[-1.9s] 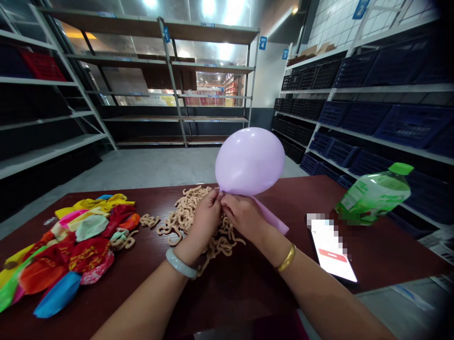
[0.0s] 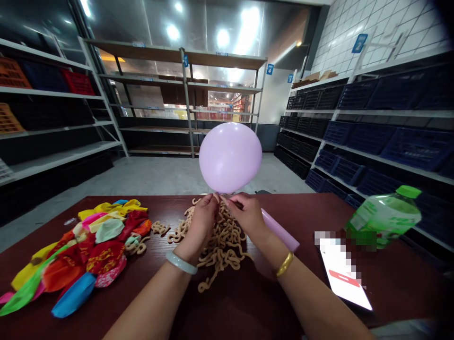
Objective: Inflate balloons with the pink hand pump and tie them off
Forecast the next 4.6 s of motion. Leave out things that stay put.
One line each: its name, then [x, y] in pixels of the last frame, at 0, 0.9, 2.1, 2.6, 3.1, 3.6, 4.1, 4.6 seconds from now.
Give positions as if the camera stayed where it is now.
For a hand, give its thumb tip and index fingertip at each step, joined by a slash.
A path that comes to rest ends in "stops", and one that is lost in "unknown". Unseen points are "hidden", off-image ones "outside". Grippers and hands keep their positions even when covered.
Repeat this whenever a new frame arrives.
lavender balloon: [231, 158] [227, 173] [225, 166] [224, 168] [227, 166] [225, 169] [225, 170] [220, 170]
tan balloon clip: [219, 199] [228, 207] [231, 205] stops
left hand: [220, 195]/[218, 204] [229, 204]/[232, 209] [230, 204]/[235, 204] [229, 202]/[234, 205] [231, 203]/[236, 204] [230, 203]/[234, 205] [229, 206]/[233, 208] [229, 205]/[233, 209]
right hand: [227, 201]/[228, 206] [231, 202]/[231, 204] [234, 202]/[233, 207] stops

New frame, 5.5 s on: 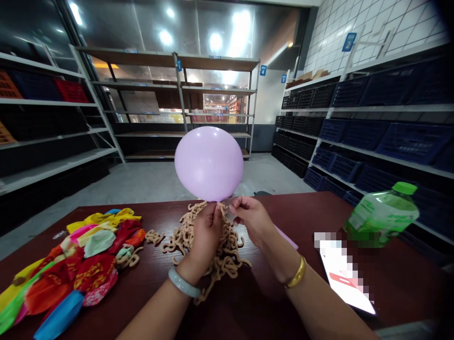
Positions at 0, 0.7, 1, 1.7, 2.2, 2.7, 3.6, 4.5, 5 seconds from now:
lavender balloon: [209, 164] [212, 165] [212, 165] [220, 163] [241, 159] [212, 165] [229, 166] [194, 171] hidden
pale mint green balloon: [99, 243] [99, 243] [99, 243] [99, 243] [99, 243] [99, 243] [99, 243] [99, 243] [114, 226]
left hand: [220, 207]/[223, 216] [224, 209]/[227, 217] [225, 210]/[227, 217] [226, 207]/[231, 212] [226, 209]/[229, 215] [238, 213]/[241, 226] [229, 207]/[228, 219] [205, 203]/[209, 204] unknown
right hand: [228, 207]/[236, 207] [227, 205]/[230, 205] [224, 210]/[229, 208] [232, 204]/[232, 204] [231, 207]/[233, 211] [241, 198]/[241, 200] [225, 205]/[229, 209] [185, 178]/[187, 177] unknown

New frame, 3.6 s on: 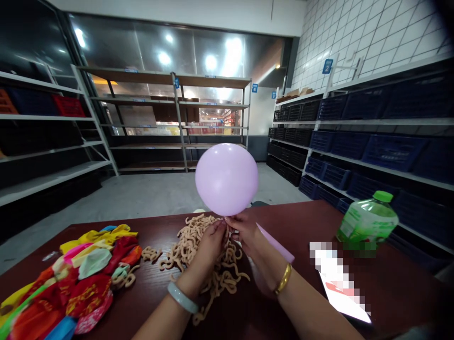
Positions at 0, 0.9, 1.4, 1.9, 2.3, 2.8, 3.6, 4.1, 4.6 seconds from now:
lavender balloon: [226, 179] [193, 184] hidden hidden hidden hidden hidden hidden hidden
pale mint green balloon: [94, 262] [94, 262] [112, 243] [127, 227] [197, 207] [229, 209] [217, 209] [188, 211] [188, 211]
pink hand pump: [274, 243] [274, 243] [274, 243] [274, 243] [274, 243] [274, 243] [274, 243] [244, 218] [234, 232]
left hand: [228, 220]/[227, 232] [204, 216]/[208, 217] unknown
right hand: [224, 217]/[227, 222] [185, 191]/[187, 191] unknown

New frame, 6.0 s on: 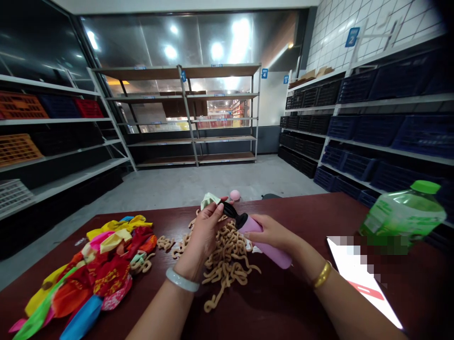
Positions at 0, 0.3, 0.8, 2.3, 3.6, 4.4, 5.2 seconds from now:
pale mint green balloon: [209, 201] [204, 203] [200, 203] [167, 201] [116, 204] [156, 206] [160, 208]
pink hand pump: [255, 233] [253, 234] [249, 238] [233, 224] [234, 218] [237, 223] [238, 227]
left hand: [223, 205]/[226, 200] [211, 202]/[221, 204] [213, 201]/[214, 206] [203, 201]/[203, 207] [168, 196]/[169, 202] [202, 203]/[204, 208] [210, 206]/[212, 213]
right hand: [244, 237]/[242, 229] [242, 241]/[238, 229] [237, 242]/[232, 232] [243, 239]/[245, 226] [249, 228]/[246, 214] [243, 231]/[245, 219] [245, 236]/[247, 225]

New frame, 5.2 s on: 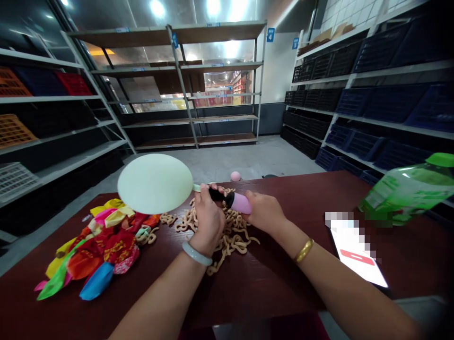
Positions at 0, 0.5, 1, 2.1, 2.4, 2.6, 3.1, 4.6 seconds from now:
pale mint green balloon: [155, 184] [107, 191] [150, 184] [145, 193] [109, 187] [123, 204] [146, 203] [129, 214]
left hand: [209, 183]/[211, 190] [163, 173]/[167, 180] [207, 183]/[211, 190] [196, 182]/[203, 189] [166, 178]/[172, 185] [178, 181]/[184, 188] [199, 183]/[204, 190] [189, 181]/[189, 185]
right hand: [244, 212]/[247, 202] [248, 209]/[253, 201] [244, 213]/[247, 204] [243, 212]/[247, 201] [259, 204]/[257, 195] [260, 205]/[258, 195] [244, 212]/[247, 200] [260, 202]/[258, 192]

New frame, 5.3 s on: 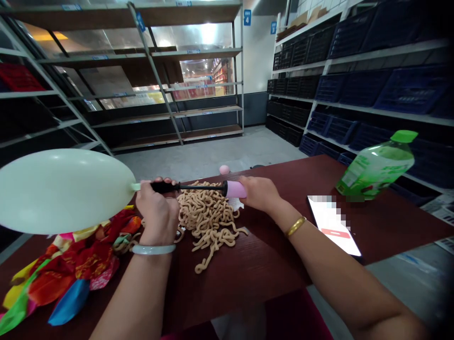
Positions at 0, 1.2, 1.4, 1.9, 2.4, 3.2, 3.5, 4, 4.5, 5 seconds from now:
pale mint green balloon: [64, 191] [74, 214] [91, 221] [101, 220] [72, 224] [126, 196] [99, 202] [142, 171] [143, 160] [143, 161]
pink hand pump: [226, 189] [228, 188] [226, 191] [224, 193] [228, 189] [223, 197] [225, 197] [254, 197] [258, 200] hidden
left hand: [155, 179]/[152, 183] [155, 180]/[154, 184] [174, 181]/[174, 185] [178, 179]/[182, 185] [161, 179]/[162, 184] [184, 183]/[184, 185] [169, 182]/[170, 182] [171, 180]/[174, 190] [178, 174]/[177, 182] [132, 173]/[143, 181]
right hand: [242, 195]/[241, 185] [245, 194]/[243, 185] [242, 196]/[241, 187] [234, 200]/[235, 190] [245, 195]/[243, 185] [228, 208]/[231, 191] [229, 207]/[233, 195] [244, 197]/[253, 190] [243, 197]/[256, 190] [212, 203]/[210, 203]

